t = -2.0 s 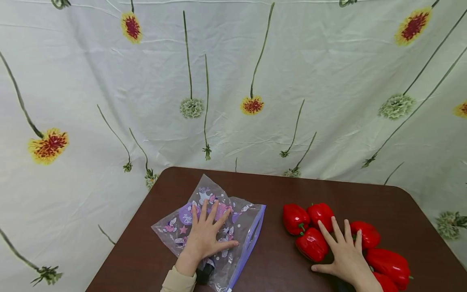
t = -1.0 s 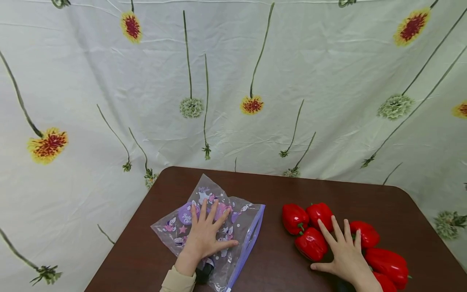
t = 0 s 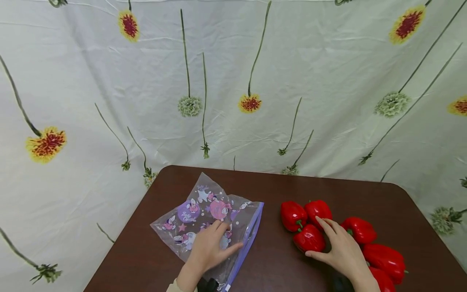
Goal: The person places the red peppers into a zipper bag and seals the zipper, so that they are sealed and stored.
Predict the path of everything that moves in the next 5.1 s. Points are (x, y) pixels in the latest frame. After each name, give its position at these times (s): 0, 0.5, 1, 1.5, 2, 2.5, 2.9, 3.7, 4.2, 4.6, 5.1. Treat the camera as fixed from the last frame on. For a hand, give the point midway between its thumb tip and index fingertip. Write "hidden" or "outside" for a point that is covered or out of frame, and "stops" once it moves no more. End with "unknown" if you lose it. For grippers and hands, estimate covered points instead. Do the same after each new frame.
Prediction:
clear printed zipper bag: (210, 227) (210, 227) (210, 227) (210, 228) (209, 221) (210, 219) (211, 218) (213, 218) stops
red bell pepper: (309, 239) (309, 239) (309, 239) (309, 239) (309, 239) (308, 239) (304, 239) (290, 229) (281, 225) (274, 221) (271, 222)
left hand: (226, 238) (216, 261) (223, 272) (225, 267) (226, 251) (229, 242) (230, 240) (235, 238) stops
right hand: (301, 234) (301, 235) (299, 236) (300, 236) (298, 234) (297, 235) (294, 235) (281, 226) (272, 220) (265, 217) (263, 219)

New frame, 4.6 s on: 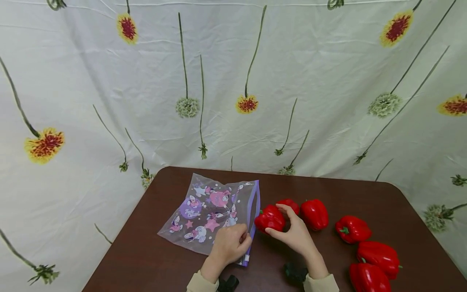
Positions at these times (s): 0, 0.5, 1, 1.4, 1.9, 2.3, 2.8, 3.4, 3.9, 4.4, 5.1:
red bell pepper: (271, 220) (268, 221) (266, 222) (263, 224) (259, 226) (255, 229) (248, 230) (241, 231) (238, 230) stops
right hand: (262, 216) (260, 218) (257, 220) (253, 222) (250, 225) (246, 227) (243, 231) (239, 233) (234, 230) (235, 231) (247, 221)

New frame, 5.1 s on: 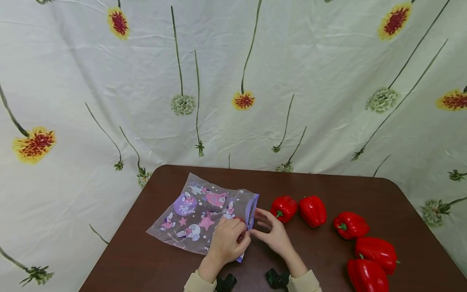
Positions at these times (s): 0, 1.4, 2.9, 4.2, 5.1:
red bell pepper: (284, 208) (287, 207) (284, 208) (272, 216) (262, 228)
right hand: (245, 219) (287, 201) (282, 207) (274, 212) (266, 222)

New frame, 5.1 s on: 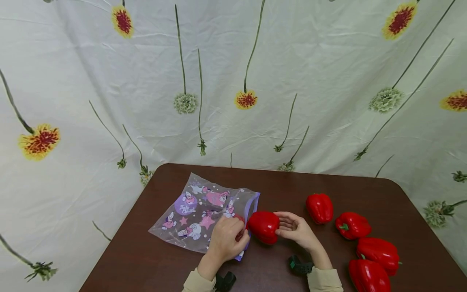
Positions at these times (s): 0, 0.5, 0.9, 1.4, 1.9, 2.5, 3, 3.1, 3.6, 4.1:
red bell pepper: (263, 227) (261, 229) (257, 231) (255, 232) (250, 232) (245, 230) (242, 228) stops
right hand: (267, 222) (263, 223) (259, 226) (255, 226) (249, 226) (245, 226) (242, 224) (242, 224) (241, 224) (253, 217)

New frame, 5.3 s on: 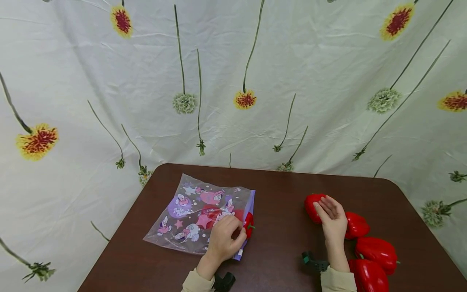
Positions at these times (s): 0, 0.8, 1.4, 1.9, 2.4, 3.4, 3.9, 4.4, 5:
red bell pepper: (317, 208) (317, 208) (318, 208) (317, 208) (315, 207) (288, 212) (278, 216) (271, 220) (262, 223)
right hand: (311, 200) (321, 201) (316, 203) (313, 207) (312, 207) (286, 209) (277, 214) (269, 216) (261, 219)

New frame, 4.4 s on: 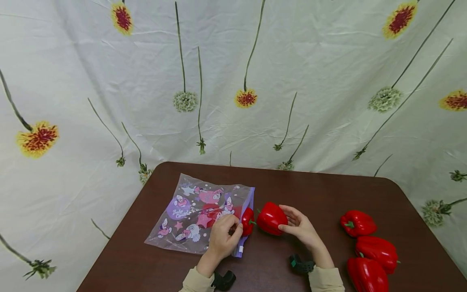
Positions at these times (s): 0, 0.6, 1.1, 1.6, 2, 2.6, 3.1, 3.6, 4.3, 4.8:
red bell pepper: (271, 219) (263, 222) (258, 223) (254, 224) (251, 224) (248, 224) (244, 223) (240, 223) (236, 227) (234, 228)
right hand: (270, 215) (261, 217) (256, 219) (251, 219) (248, 220) (244, 219) (239, 219) (234, 222) (232, 227) (232, 229)

